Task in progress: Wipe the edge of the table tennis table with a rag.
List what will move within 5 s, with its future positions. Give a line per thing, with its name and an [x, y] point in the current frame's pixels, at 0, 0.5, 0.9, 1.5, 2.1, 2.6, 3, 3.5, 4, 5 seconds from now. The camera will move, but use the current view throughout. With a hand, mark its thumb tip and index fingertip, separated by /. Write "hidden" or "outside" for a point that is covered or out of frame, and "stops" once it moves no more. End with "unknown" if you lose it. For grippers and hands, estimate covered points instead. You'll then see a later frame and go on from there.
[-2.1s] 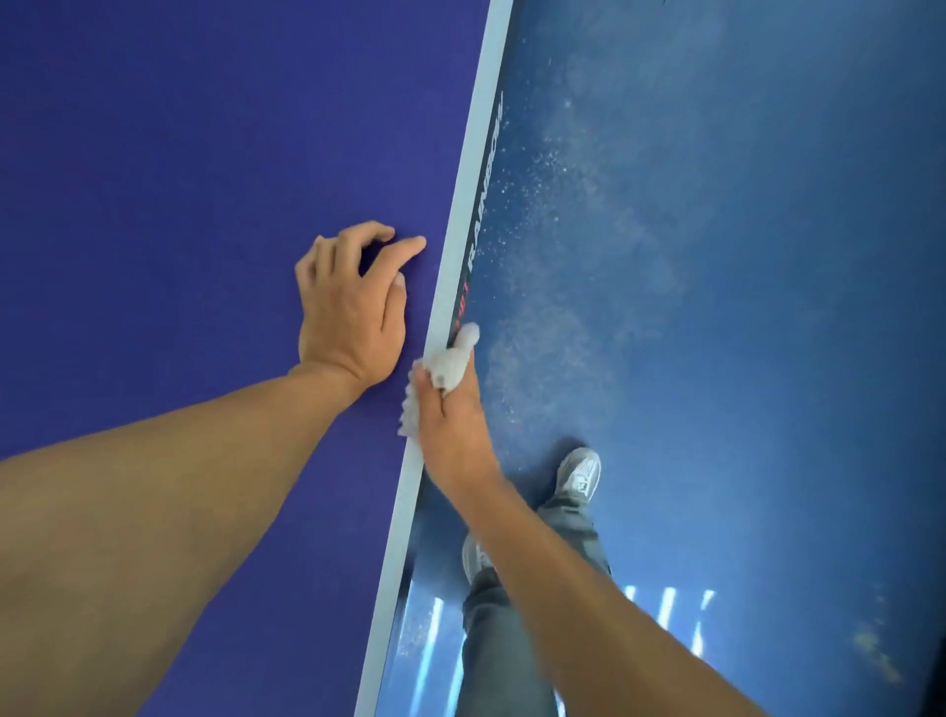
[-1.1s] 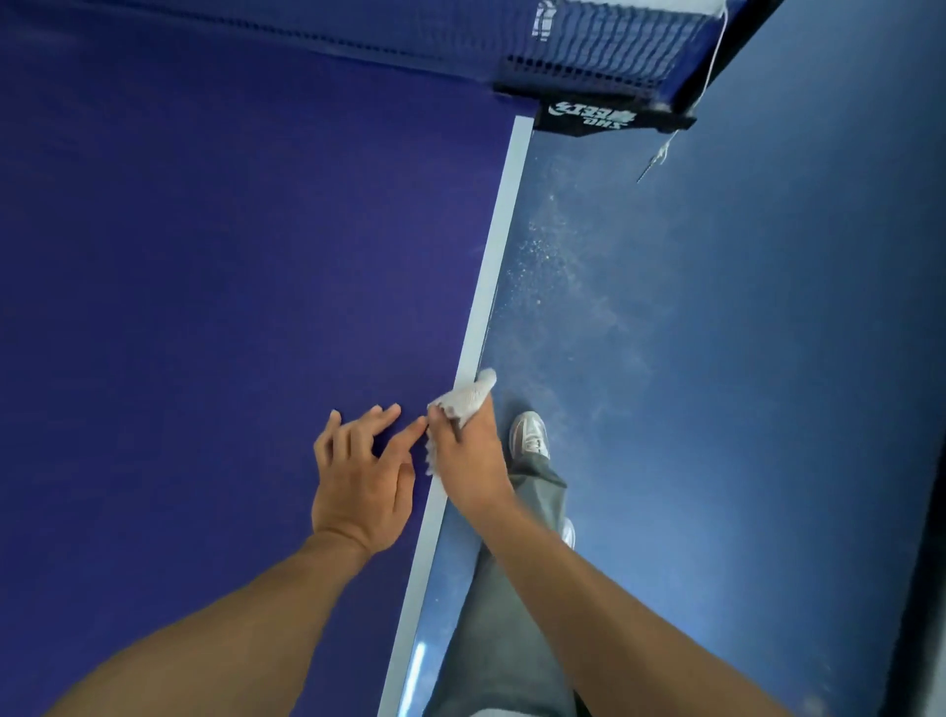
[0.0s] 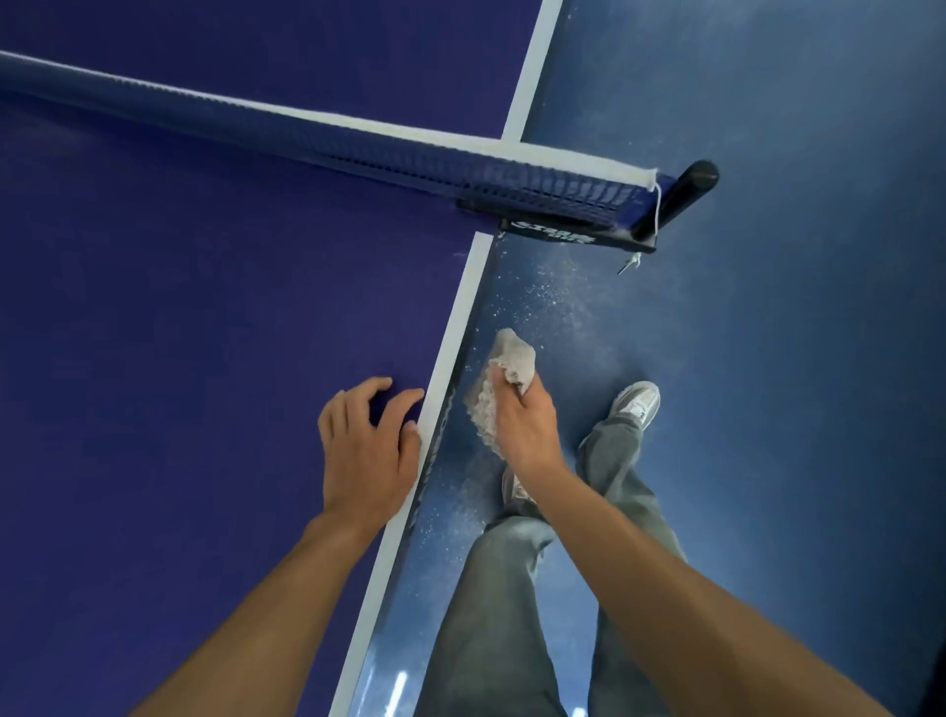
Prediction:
light grey rag: [501, 377] [725, 197] [522, 129] outside outside outside outside outside outside outside
left hand: [401, 420]/[407, 394] [493, 15]/outside [488, 44]/[502, 12] [482, 40]/[493, 9] [482, 35]/[492, 2] outside outside outside outside outside
right hand: [497, 369]/[497, 357] [727, 177]/[704, 186] [516, 98]/[528, 129] outside outside outside outside outside outside outside

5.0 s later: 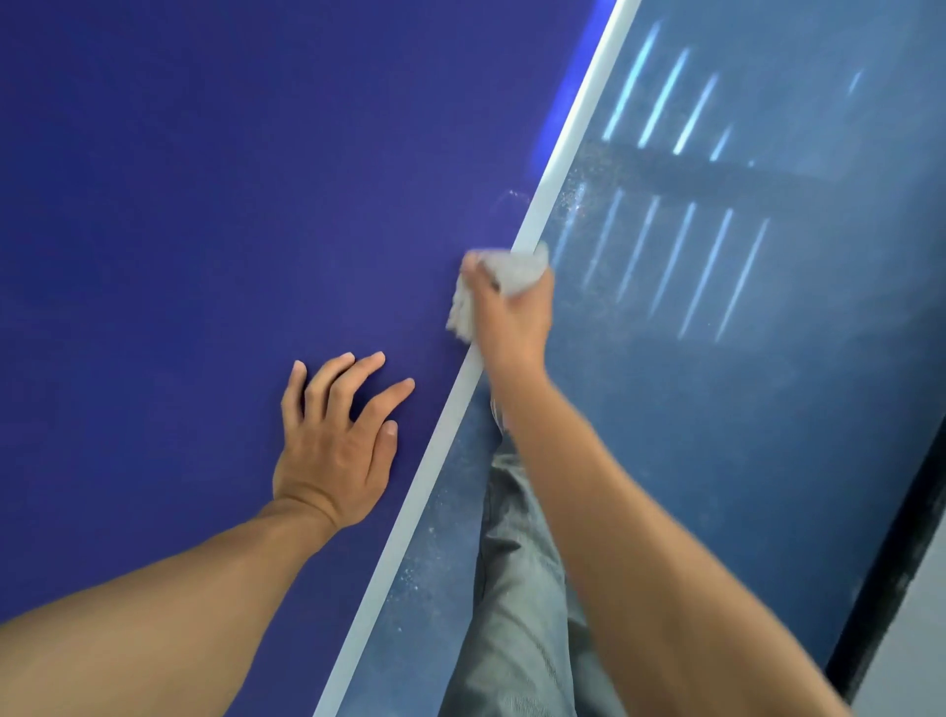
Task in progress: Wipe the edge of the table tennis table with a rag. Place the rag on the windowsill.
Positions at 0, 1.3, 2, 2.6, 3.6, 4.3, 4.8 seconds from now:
light grey rag: [497, 281] [592, 78] outside outside outside hidden hidden
left hand: [382, 415]/[395, 376] [466, 200]/[472, 169] outside outside outside unknown
right hand: [461, 262]/[494, 274] [569, 47]/[572, 74] outside outside outside unknown

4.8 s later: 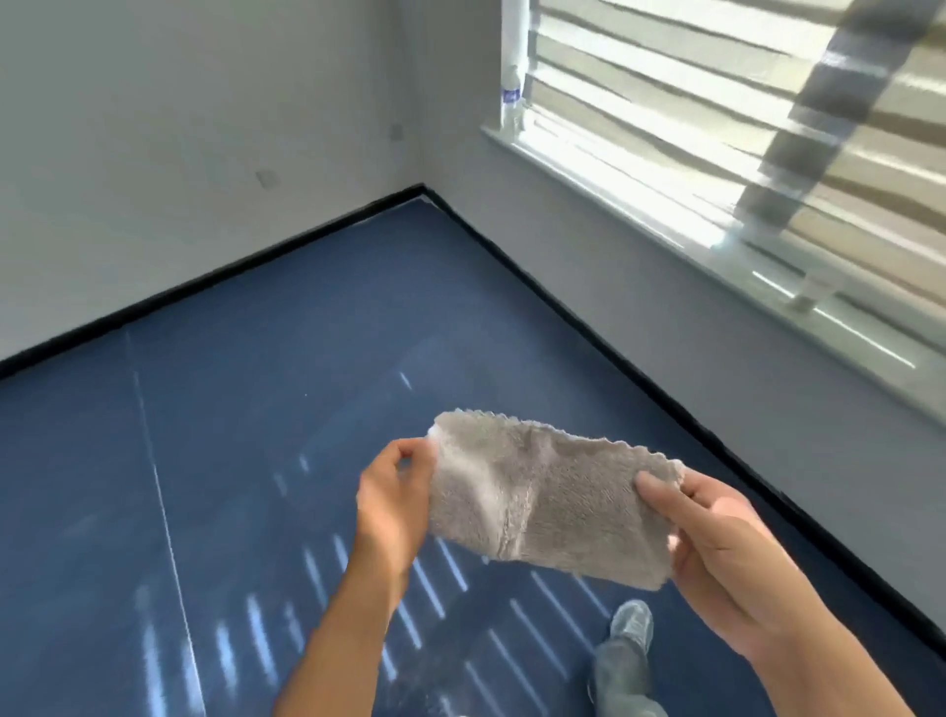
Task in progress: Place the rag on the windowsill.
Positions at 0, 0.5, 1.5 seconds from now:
light grey rag: [550, 495] [877, 332] [922, 244]
left hand: [426, 441]/[441, 454] [717, 315]/[712, 309] [906, 223]/[919, 218]
right hand: [631, 484]/[604, 476] [936, 303]/[893, 306] [917, 255]/[932, 241]

